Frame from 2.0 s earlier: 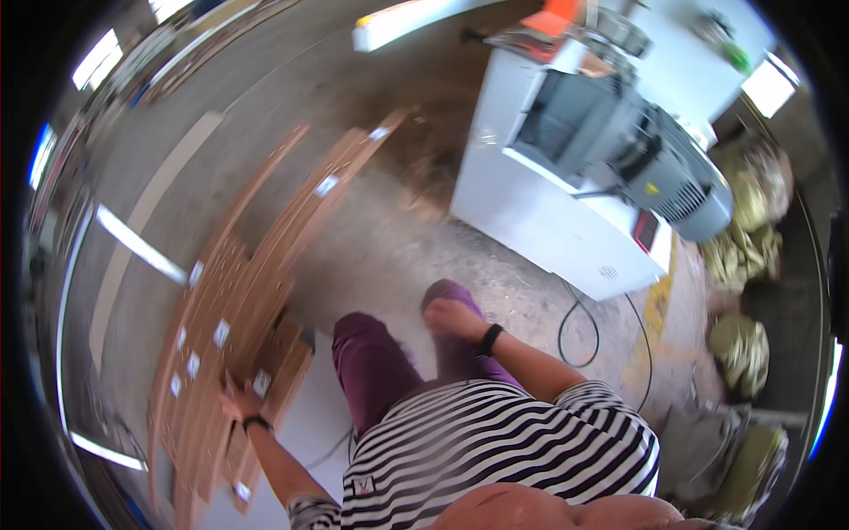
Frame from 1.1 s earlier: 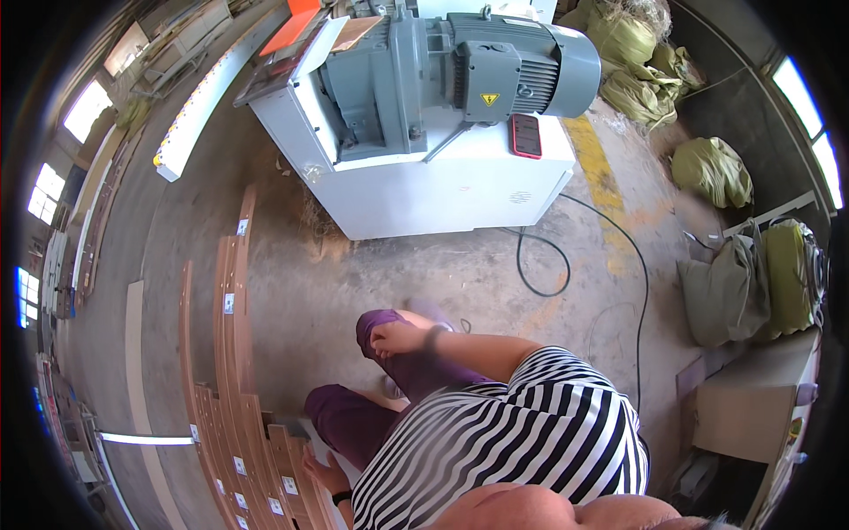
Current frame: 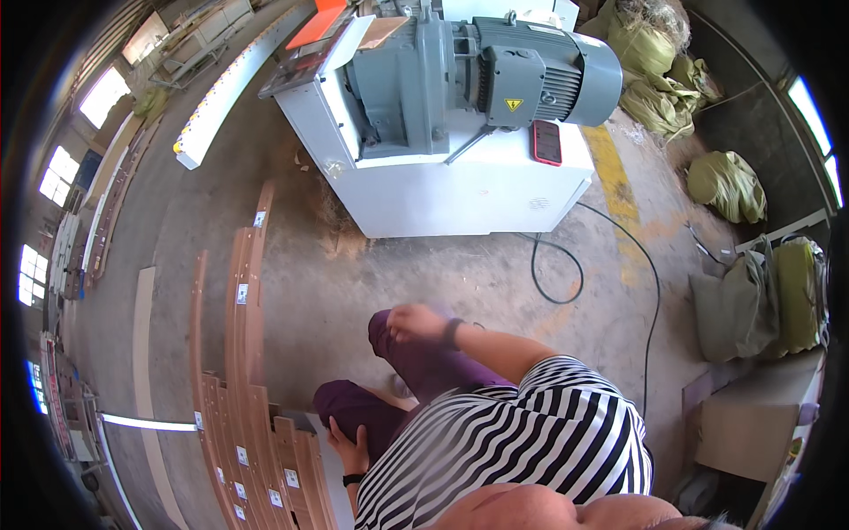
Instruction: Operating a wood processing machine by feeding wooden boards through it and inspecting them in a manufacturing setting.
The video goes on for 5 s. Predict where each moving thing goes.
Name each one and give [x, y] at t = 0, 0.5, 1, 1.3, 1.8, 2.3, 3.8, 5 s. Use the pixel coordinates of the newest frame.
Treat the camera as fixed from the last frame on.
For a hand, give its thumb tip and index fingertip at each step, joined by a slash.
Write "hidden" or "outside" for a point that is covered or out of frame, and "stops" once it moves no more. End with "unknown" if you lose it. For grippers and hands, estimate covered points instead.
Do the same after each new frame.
short wood-grain board with white label: hidden hidden hidden hidden hidden [317, 42] [230, 324] [239, 345]
right hand: [395, 316]/[394, 323] [461, 275]/[459, 283] [403, 360]/[389, 338] [401, 358]/[387, 337] [396, 341]/[387, 330] [339, 131]/[339, 143] [265, 384]/[265, 376] [261, 387]/[263, 346]

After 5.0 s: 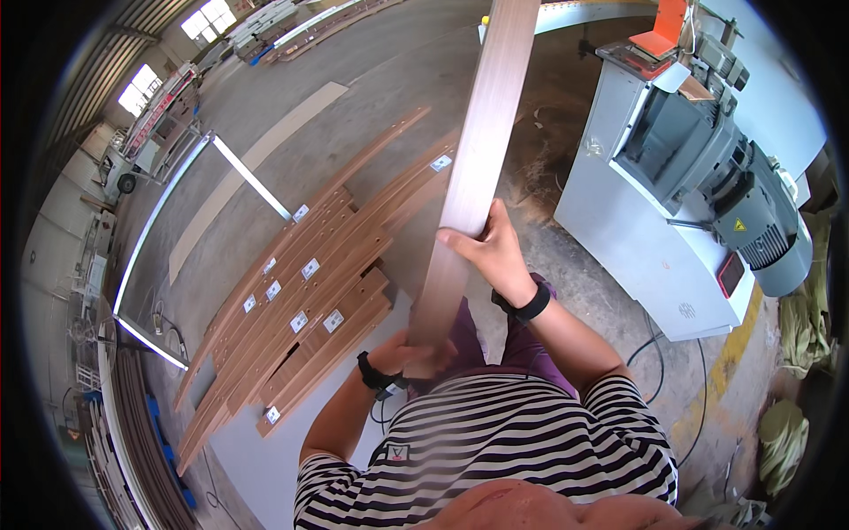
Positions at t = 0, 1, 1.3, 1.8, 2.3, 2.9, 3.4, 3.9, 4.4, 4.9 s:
short wood-grain board with white label: [471, 185] [357, 335] [320, 365] [323, 362] [344, 335] stops
short wood-grain board with white label: hidden hidden hidden hidden hidden [665, 67] [644, 66] [636, 71] [515, 182] [378, 302]
left hand: [433, 349]/[448, 328] [370, 352]/[344, 324] [336, 373]/[315, 350] [335, 374]/[303, 349] [337, 359]/[311, 334] [372, 357]/[351, 329] [380, 350]/[364, 318] [416, 307]/[404, 274] [393, 323]/[399, 281] [389, 326]/[363, 288]
right hand: [446, 230]/[470, 207] [433, 266]/[420, 274] [469, 275]/[462, 282] [508, 279]/[502, 283] [529, 261]/[523, 266] [610, 149]/[602, 156] [640, 75]/[622, 87] [613, 92]/[600, 104] [525, 176]/[501, 184] [423, 290]/[410, 292]

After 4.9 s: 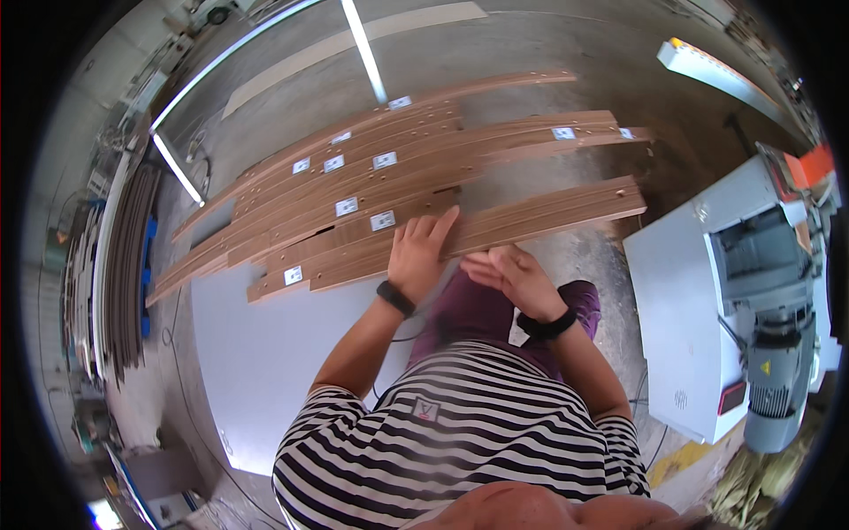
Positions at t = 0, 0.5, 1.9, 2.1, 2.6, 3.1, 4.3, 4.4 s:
short wood-grain board with white label: [471, 233] [353, 233] [441, 225] stops
short wood-grain board with white label: hidden hidden [797, 194] [797, 194] [797, 194] [797, 194] [792, 208] [793, 210]
left hand: [450, 257]/[449, 207] [360, 251]/[344, 219] [377, 245]/[356, 225] [378, 247]/[361, 224] [404, 249]/[390, 227] [405, 246]/[393, 222] [806, 210]/[790, 210] [809, 215]/[794, 210]
right hand: [513, 244]/[494, 237] [577, 275]/[569, 278] [725, 417]/[725, 425] [725, 396]/[726, 405] [725, 399]/[729, 409] [732, 382]/[731, 404] [737, 390]/[731, 405] [737, 390]/[731, 405]

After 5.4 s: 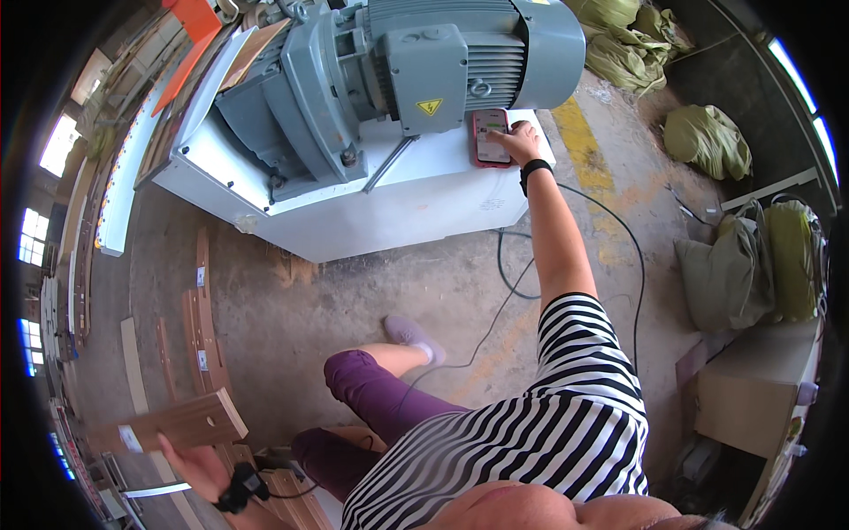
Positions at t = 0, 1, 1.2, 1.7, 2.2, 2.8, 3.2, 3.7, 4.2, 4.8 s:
short wood-grain board with white label: [159, 432] hidden hidden hidden hidden [282, 525] [334, 525] [322, 521] [316, 514] [313, 528]
medium-length wood-grain board with white label: hidden hidden hidden hidden hidden hidden hidden hidden [158, 127] [163, 159]
left hand: [157, 435]/[160, 415] [220, 520]/[211, 515] [222, 516]/[211, 513] [228, 513]/[213, 514] [239, 523]/[219, 528] outside outside [332, 526]/outside [332, 522]/[315, 529] [318, 497]/[302, 493]
right hand: [487, 134]/[516, 125] [496, 121]/[509, 124] [496, 122]/[511, 124] [486, 122]/[522, 120] [514, 123]/[523, 130] [382, 262]/[380, 264] [320, 272]/[318, 276] [313, 310]/[315, 313] [220, 196]/[221, 208] [164, 158]/[170, 173]

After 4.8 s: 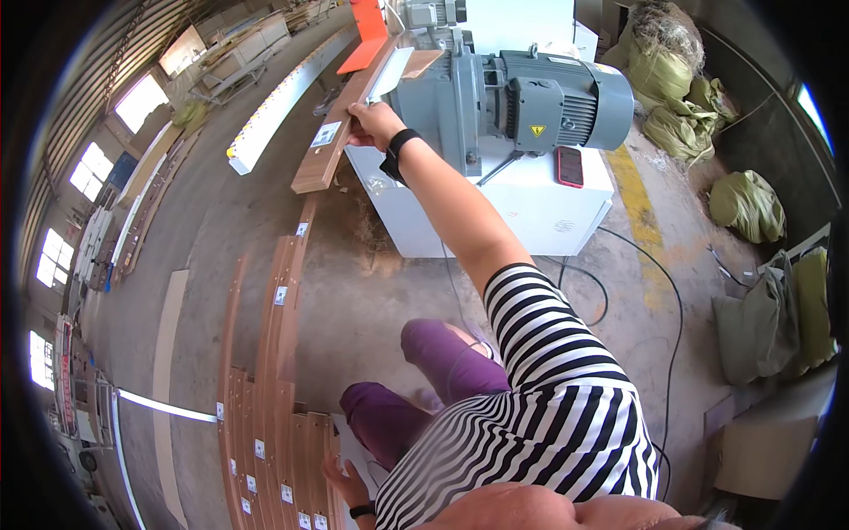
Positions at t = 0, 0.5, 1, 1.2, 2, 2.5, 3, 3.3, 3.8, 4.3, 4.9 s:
medium-length wood-grain board with white label: [352, 102] [333, 141] [271, 401] [320, 466] [291, 502] [283, 488] [285, 484] [284, 483] [287, 483] [288, 466] [288, 459]
left hand: [346, 459]/[331, 451] [319, 377]/[306, 355] [270, 520]/[255, 497] [337, 514]/[331, 508] [292, 516]/[299, 513] [298, 478]/[276, 478] [304, 485]/[282, 484] [308, 484]/[285, 483] [317, 487]/[293, 486] [313, 488]/[290, 486] [321, 461]/[299, 459]
right hand: [349, 103]/[348, 117] [328, 166]/[330, 184] [324, 210]/[317, 211] [342, 364]/[338, 369] [373, 360]/[374, 363] [380, 351]/[382, 355] [314, 376]/[323, 379] [285, 396]/[293, 394] [299, 394]/[306, 397] [303, 380]/[309, 380] [408, 319]/[404, 297]

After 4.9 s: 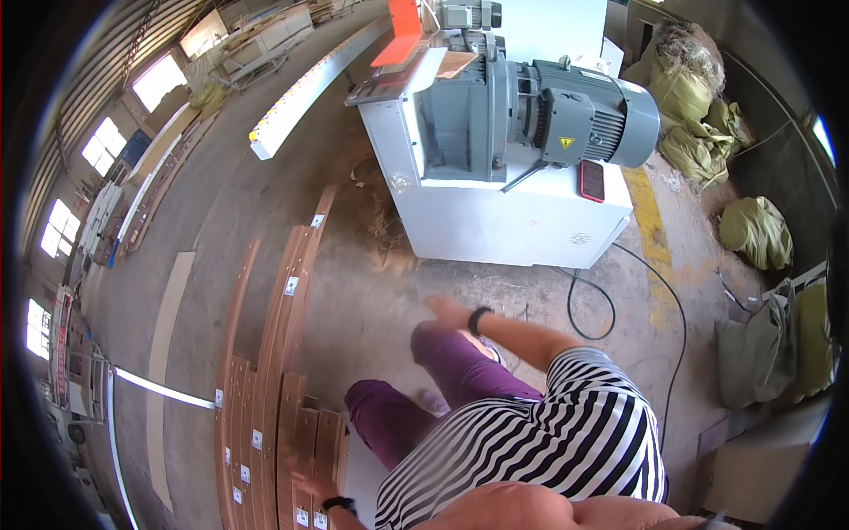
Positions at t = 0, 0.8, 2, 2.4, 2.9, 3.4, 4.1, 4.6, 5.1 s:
long wood-grain board with white label: hidden [412, 62] [404, 84] [381, 112] [352, 159] [292, 288] [318, 370] [319, 450] [307, 487]
left hand: [319, 457]/[297, 454] [406, 426]/[380, 408] [407, 423]/[381, 407] [366, 405]/[359, 394] [339, 350]/[302, 305] [247, 516]/[224, 485] [295, 506]/[292, 492] [314, 495]/[313, 492] [307, 495]/[309, 495]
right hand: [424, 325]/[422, 302] [426, 345]/[420, 325] [393, 91]/[400, 107] [376, 127]/[376, 144] [338, 200]/[348, 231] [315, 236]/[310, 255] [334, 327]/[330, 331] [375, 349]/[369, 357] [422, 320]/[421, 326]

